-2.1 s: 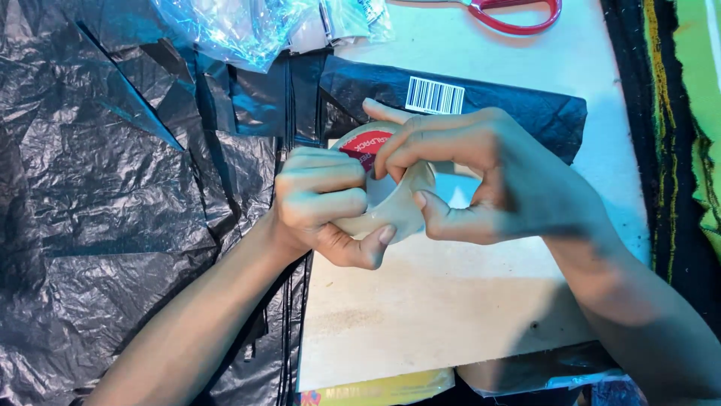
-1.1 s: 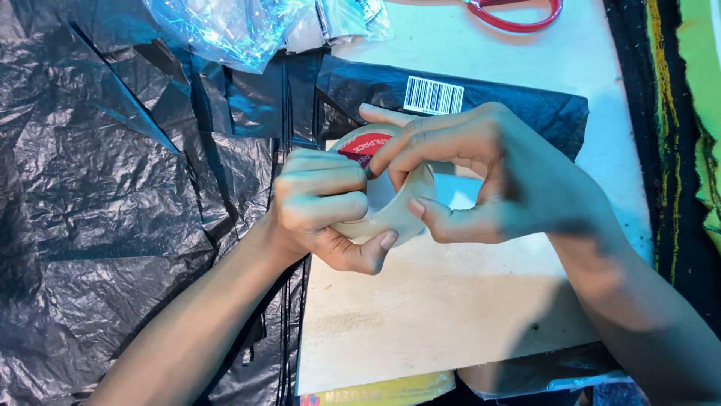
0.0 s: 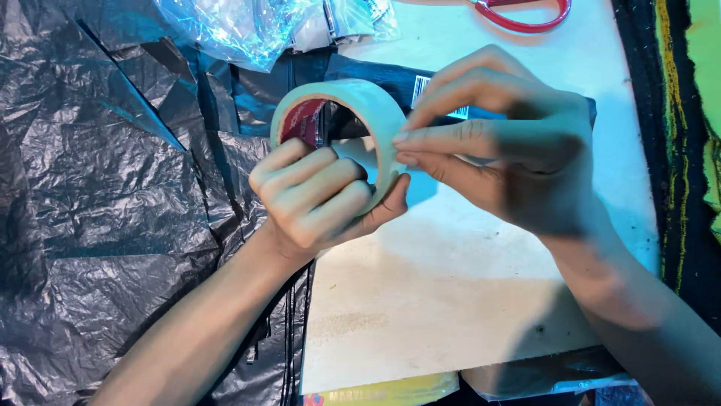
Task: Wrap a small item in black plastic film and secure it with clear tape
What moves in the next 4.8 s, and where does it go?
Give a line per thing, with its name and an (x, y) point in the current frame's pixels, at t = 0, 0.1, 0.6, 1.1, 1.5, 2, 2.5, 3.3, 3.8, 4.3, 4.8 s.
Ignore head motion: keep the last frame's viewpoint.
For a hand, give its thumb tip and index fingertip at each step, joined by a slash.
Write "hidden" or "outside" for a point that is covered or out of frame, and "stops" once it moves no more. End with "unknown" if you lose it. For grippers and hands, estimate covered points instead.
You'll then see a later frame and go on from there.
roll of clear tape: (339, 147) (340, 146) (349, 152) (351, 151) (349, 149) (347, 146) (349, 150) (347, 148) (348, 150) (366, 128) (351, 143)
left hand: (407, 181)/(351, 206) (407, 180)/(354, 203) (418, 187)/(363, 207) (415, 187)/(361, 202) (415, 186)/(366, 202) (412, 176)/(362, 195) (415, 186)/(365, 199) (413, 178)/(356, 201) (412, 182)/(359, 205) (404, 176)/(359, 169) (260, 143)/(307, 111)
right hand: (394, 163)/(394, 148) (393, 158)/(402, 142) (406, 145)/(420, 135) (407, 141)/(425, 138) (411, 164)/(406, 136) (400, 136)/(413, 130) (410, 140)/(419, 138) (401, 150)/(402, 126) (411, 133)/(415, 135) (432, 124)/(438, 123) (395, 200)/(396, 108)

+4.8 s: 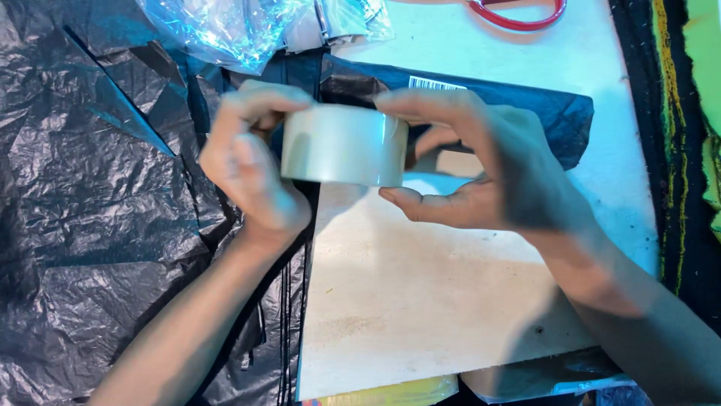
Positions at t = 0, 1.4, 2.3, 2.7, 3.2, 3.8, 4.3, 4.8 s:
roll of clear tape: (344, 144) (340, 162) (351, 158) stops
left hand: (248, 147)/(299, 112) (282, 132)/(330, 108) (294, 120)/(339, 102) (302, 112)/(337, 127) (294, 106)/(341, 104) (298, 114)/(335, 127) (302, 116)/(348, 104) (298, 112)/(340, 116)
right hand: (391, 201)/(389, 108) (389, 166)/(390, 146) (395, 152)/(390, 135) (399, 159)/(400, 148) (399, 170)/(413, 119) (389, 169)/(407, 146) (396, 158)/(409, 147) (384, 162)/(396, 147)

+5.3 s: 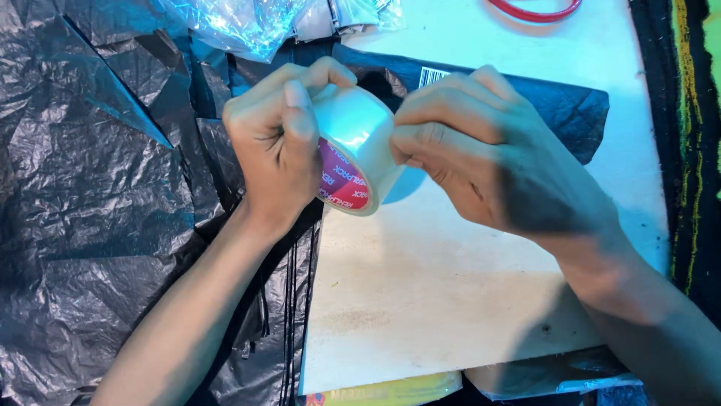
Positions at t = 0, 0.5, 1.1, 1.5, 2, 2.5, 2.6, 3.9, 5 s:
roll of clear tape: (354, 151) (347, 144) (348, 144) (345, 144) (341, 145) (353, 164) (369, 181) (442, 232) (441, 238)
left hand: (294, 98)/(344, 106) (280, 80)/(319, 121) (275, 71)/(329, 114) (275, 71)/(326, 121) (269, 77)/(336, 89) (282, 95)/(343, 85) (316, 179)/(379, 111) (447, 281)/(423, 153) (441, 287)/(389, 163)
right hand: (398, 163)/(393, 141) (416, 178)/(407, 162) (385, 166)/(386, 161) (388, 181)/(385, 176) (392, 212)/(399, 196) (386, 207)/(400, 205) (402, 193)/(413, 198) (449, 200)/(473, 175) (447, 237)/(456, 200)

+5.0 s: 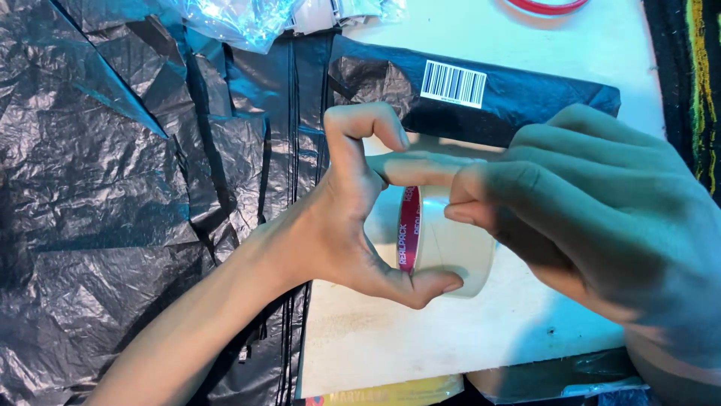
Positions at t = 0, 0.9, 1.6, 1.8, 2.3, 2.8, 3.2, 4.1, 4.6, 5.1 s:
roll of clear tape: (445, 235) (449, 238) (451, 253) (450, 252) (417, 219) (311, 143) (280, 122) (323, 129) (334, 132) (315, 126)
red-handled scissors: (537, 3) (537, 3) (537, 3) (537, 3) outside outside (492, 97) (456, 105) (445, 129) outside
left hand: (444, 286)/(392, 155) (444, 294)/(411, 181) (469, 310)/(511, 259) (470, 306)/(519, 243) (453, 242)/(487, 173) (348, 166)/(369, 71) (332, 166)/(337, 41) (366, 193)/(407, 102) (382, 199)/(421, 118) (374, 181)/(364, 13)
right hand: (451, 234)/(461, 195) (456, 245)/(470, 183) (460, 249)/(454, 198) (583, 59)/(603, 52) (550, 4)/outside (564, 26)/outside (477, 186)/(478, 58) (459, 152)/(468, 71) (446, 149)/(453, 85) (583, 30)/outside

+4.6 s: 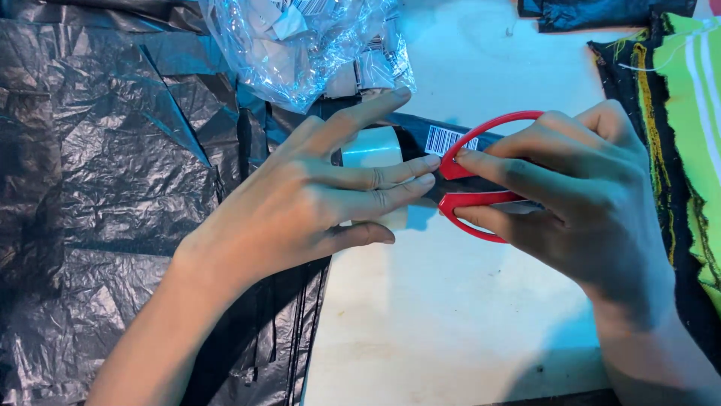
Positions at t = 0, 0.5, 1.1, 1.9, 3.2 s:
roll of clear tape: (373, 178) (366, 172) (364, 168) (335, 180) (235, 194)
red-handled scissors: (460, 183) (565, 88) (556, 85) stops
black plastic-wrapped package with barcode: (460, 158) (460, 158) (460, 158) (459, 157) (425, 190)
left hand: (396, 237)/(436, 175) (393, 220)/(404, 102) (365, 152)/(373, 68) (347, 192)/(384, 71) (399, 182)/(367, 45)
right hand: (450, 202)/(458, 154) (555, 125)/(586, 57) (512, 114)/(524, 96) (452, 172)/(440, 137) (446, 192)/(471, 175)

